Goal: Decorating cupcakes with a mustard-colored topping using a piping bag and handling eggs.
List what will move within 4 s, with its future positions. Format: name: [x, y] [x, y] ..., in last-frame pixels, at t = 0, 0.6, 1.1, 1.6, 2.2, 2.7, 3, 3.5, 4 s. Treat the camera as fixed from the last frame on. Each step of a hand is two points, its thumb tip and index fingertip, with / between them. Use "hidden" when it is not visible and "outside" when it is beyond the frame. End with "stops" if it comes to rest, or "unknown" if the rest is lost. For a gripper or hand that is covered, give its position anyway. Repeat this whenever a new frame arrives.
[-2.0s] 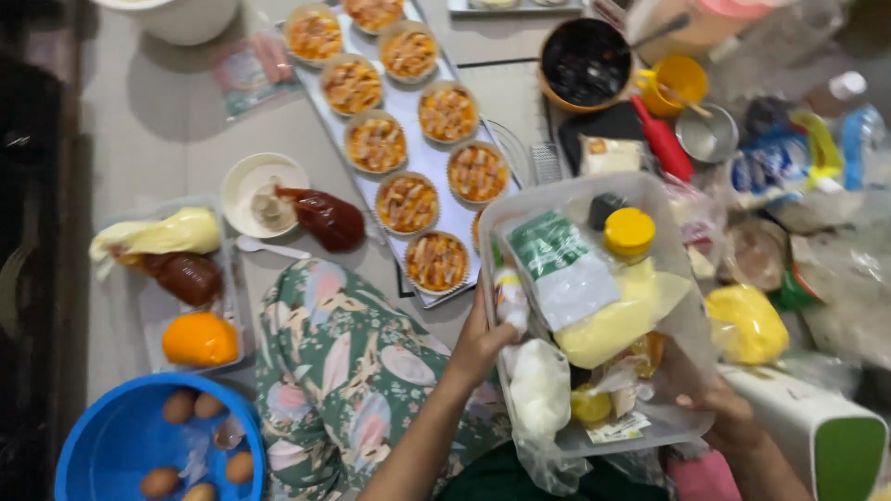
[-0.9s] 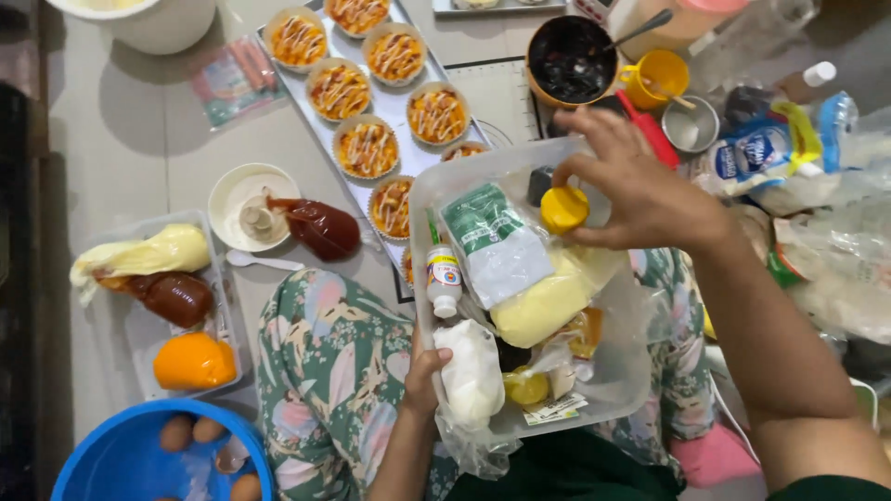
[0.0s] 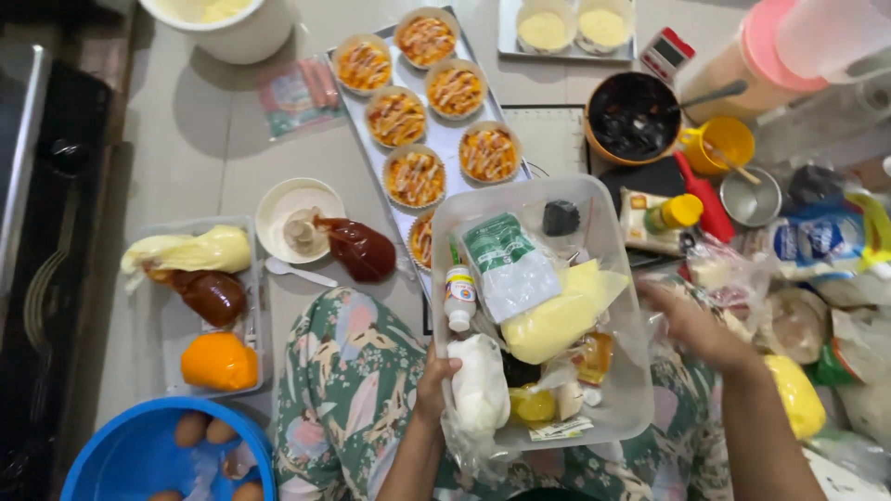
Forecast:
clear plastic bin of baking supplies: [540, 313] [401, 156] [202, 13] [223, 39] [205, 29] [183, 18] [183, 18] [183, 18] hidden
small yellow-capped herb bottle: [674, 214] [674, 214] [674, 214] [674, 214] [674, 214] [674, 214] [674, 214] [674, 214] [592, 177]
left hand: [458, 361]/[460, 320] [264, 208]/[290, 169] [255, 186]/[250, 173] [253, 179]/[246, 168] [252, 180]/[243, 169] [328, 212]/[318, 191] [464, 293]/[462, 272] [474, 317]/[476, 304] [459, 308]/[458, 293]
right hand: [662, 316]/[625, 281] [484, 249]/[467, 190] [265, 9]/outside [232, 8]/[246, 4] [229, 55]/outside [482, 274]/[486, 248] [607, 294]/[613, 281] [659, 252]/[719, 240] [573, 185]/[607, 157]

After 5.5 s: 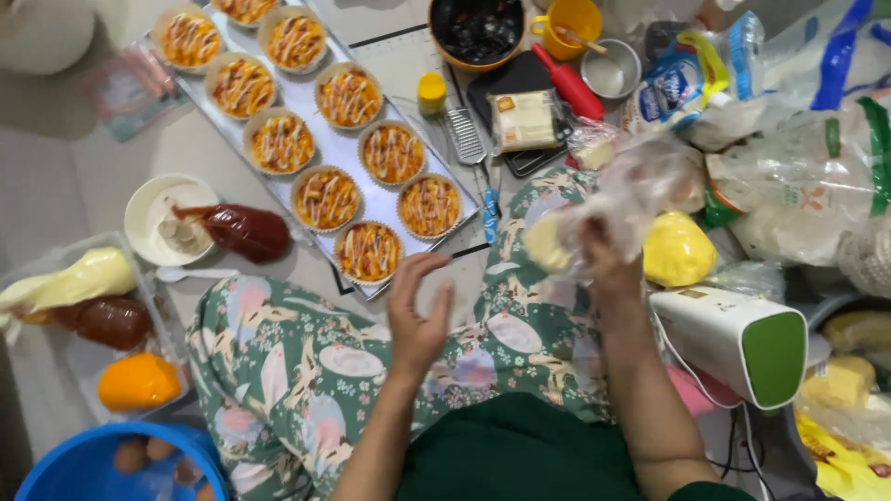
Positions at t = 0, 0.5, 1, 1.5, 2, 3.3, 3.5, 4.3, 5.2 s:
crumpled clear bag with pale food: [610, 212] [444, 280] [433, 275] [434, 267] [628, 147] [623, 158] stops
small cheese block in clear plastic: [594, 146] [594, 146] [594, 146] [594, 146] [594, 146] [602, 182] [482, 256] [448, 277] [481, 262]
left hand: [450, 281]/[450, 260] [423, 298]/[418, 270] [429, 291]/[421, 272] [440, 286]/[435, 271] [449, 274]/[444, 247] [484, 267]/[489, 245] [459, 262]/[456, 232] [447, 308]/[440, 251] [430, 289]/[433, 267]
right hand: [582, 224]/[595, 223] [428, 291]/[437, 303] [441, 281]/[449, 264] [440, 273]/[436, 259] [630, 168]/[632, 167] [566, 199]/[634, 146] [485, 295]/[489, 264] [463, 286]/[425, 259] [479, 276]/[475, 249]

